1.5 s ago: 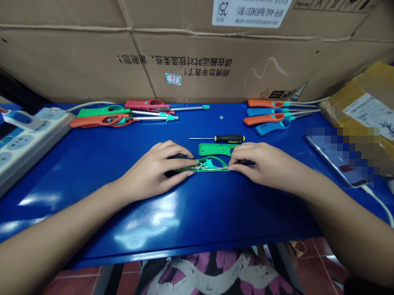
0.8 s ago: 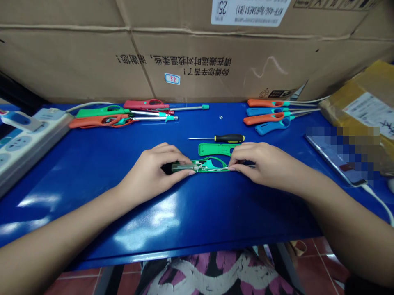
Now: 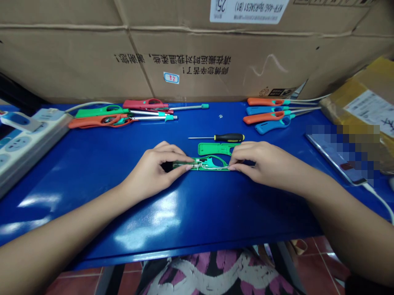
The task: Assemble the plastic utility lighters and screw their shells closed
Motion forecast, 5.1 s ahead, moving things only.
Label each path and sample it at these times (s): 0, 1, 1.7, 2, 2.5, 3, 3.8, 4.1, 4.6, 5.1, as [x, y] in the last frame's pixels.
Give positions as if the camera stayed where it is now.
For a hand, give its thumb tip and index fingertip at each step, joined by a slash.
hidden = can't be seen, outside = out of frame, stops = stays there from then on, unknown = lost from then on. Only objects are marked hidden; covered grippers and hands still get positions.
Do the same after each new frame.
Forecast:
left hand: [191, 166]/[196, 162] [193, 166]/[196, 163] [190, 171]/[201, 163] [188, 172]/[200, 166] [188, 172]/[200, 166] [190, 171]/[199, 165] [191, 165]/[194, 162] [192, 166]/[196, 161] [183, 167]/[191, 159] [187, 167]/[187, 160]

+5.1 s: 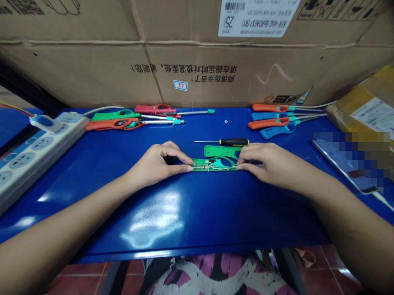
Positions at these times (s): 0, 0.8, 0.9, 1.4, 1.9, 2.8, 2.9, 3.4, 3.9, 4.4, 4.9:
left hand: [193, 169]/[193, 163] [186, 170]/[196, 168] [186, 169]/[197, 168] [186, 170]/[197, 166] [203, 185]/[215, 169] [202, 182]/[214, 170] stops
right hand: [239, 164]/[242, 171] [234, 166]/[232, 167] [231, 164]/[230, 165] [227, 167]/[228, 170] [227, 167]/[228, 170] [227, 165]/[228, 170] [228, 166]/[228, 170] [228, 166]/[227, 168] [230, 165]/[228, 167] [231, 166]/[235, 165] [233, 167]/[235, 168]

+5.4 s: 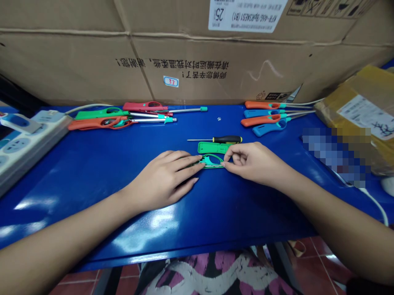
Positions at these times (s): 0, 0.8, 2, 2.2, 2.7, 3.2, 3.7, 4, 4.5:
green lighter shell cover: [217, 147] [223, 147] [212, 153] [207, 162] [204, 158] [203, 161] stops
left hand: [195, 179]/[206, 166] [179, 167]/[185, 164] [188, 171]/[203, 151] [186, 175]/[202, 164] [187, 167]/[188, 152] [186, 171]/[188, 159] stops
right hand: [226, 165]/[229, 166] [228, 152]/[228, 142] [229, 146]/[227, 154] [222, 152]/[224, 163] [218, 168]/[212, 152] [214, 170]/[207, 156] [214, 168]/[207, 155] [214, 168]/[207, 155] [219, 166]/[216, 157]

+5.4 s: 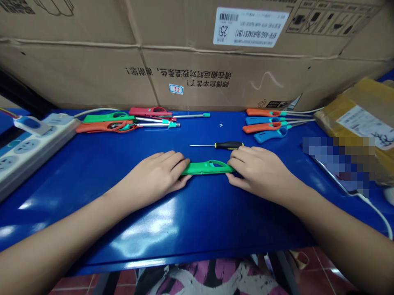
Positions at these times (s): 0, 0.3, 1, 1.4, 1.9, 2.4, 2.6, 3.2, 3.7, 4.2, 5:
green lighter shell cover: [205, 167] [204, 164] [202, 165] [200, 168] [199, 170] [198, 170] [197, 170] [184, 155] [179, 156] stops
left hand: [190, 175]/[189, 162] [190, 177]/[188, 165] [188, 174]/[189, 171] [189, 178]/[194, 169] [193, 177]/[194, 169] [193, 179]/[194, 169] [193, 179]/[194, 168] [183, 156]/[187, 152] [196, 181]/[210, 174] [197, 181]/[210, 174] [196, 182]/[207, 173]
right hand: [229, 170]/[234, 169] [229, 167]/[229, 164] [226, 168]/[218, 165] [225, 170]/[219, 167] [221, 171]/[219, 169] [220, 170]/[217, 166] [219, 174]/[217, 170] [221, 168]/[220, 168] [220, 171]/[221, 173] [220, 170]/[219, 173] [222, 169]/[223, 172]

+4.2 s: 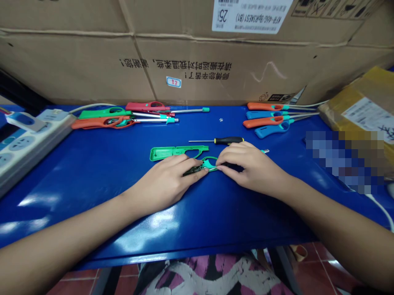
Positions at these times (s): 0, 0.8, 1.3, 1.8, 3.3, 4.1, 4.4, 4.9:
green lighter shell cover: [177, 152] [177, 152] [177, 152] [177, 152] [179, 151] [196, 161] [198, 159] [196, 161]
left hand: [196, 178]/[210, 170] [195, 178]/[206, 169] [195, 179]/[206, 170] [196, 179]/[209, 171] [179, 155]/[177, 143] [194, 171]/[196, 156] [188, 170]/[195, 155] [191, 173]/[197, 158]
right hand: [219, 166]/[218, 169] [222, 165]/[222, 168] [224, 164]/[222, 163] [222, 169]/[221, 173] [224, 161]/[222, 168] [227, 161]/[224, 161] [229, 155]/[232, 162] [231, 163]/[229, 165]

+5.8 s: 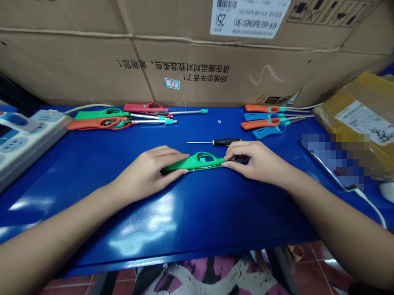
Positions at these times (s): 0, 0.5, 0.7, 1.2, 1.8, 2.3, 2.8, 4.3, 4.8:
green lighter shell cover: [193, 161] [177, 146] [178, 149] [177, 146] [177, 146] [177, 146] [177, 146] [189, 165] [189, 164]
left hand: [188, 171]/[194, 158] [178, 152]/[177, 144] [183, 159]/[185, 145] [190, 174]/[199, 167] [191, 176]/[201, 167] [192, 174]/[200, 166] [194, 173]/[201, 167] [190, 174]/[190, 162] [188, 169]/[191, 160]
right hand: [224, 164]/[226, 166] [223, 166]/[221, 166] [219, 163]/[220, 164] [222, 165]/[221, 168] [220, 165]/[223, 169] [222, 165]/[223, 168] [223, 166]/[225, 169] [215, 172]/[213, 160] [216, 171]/[210, 161]

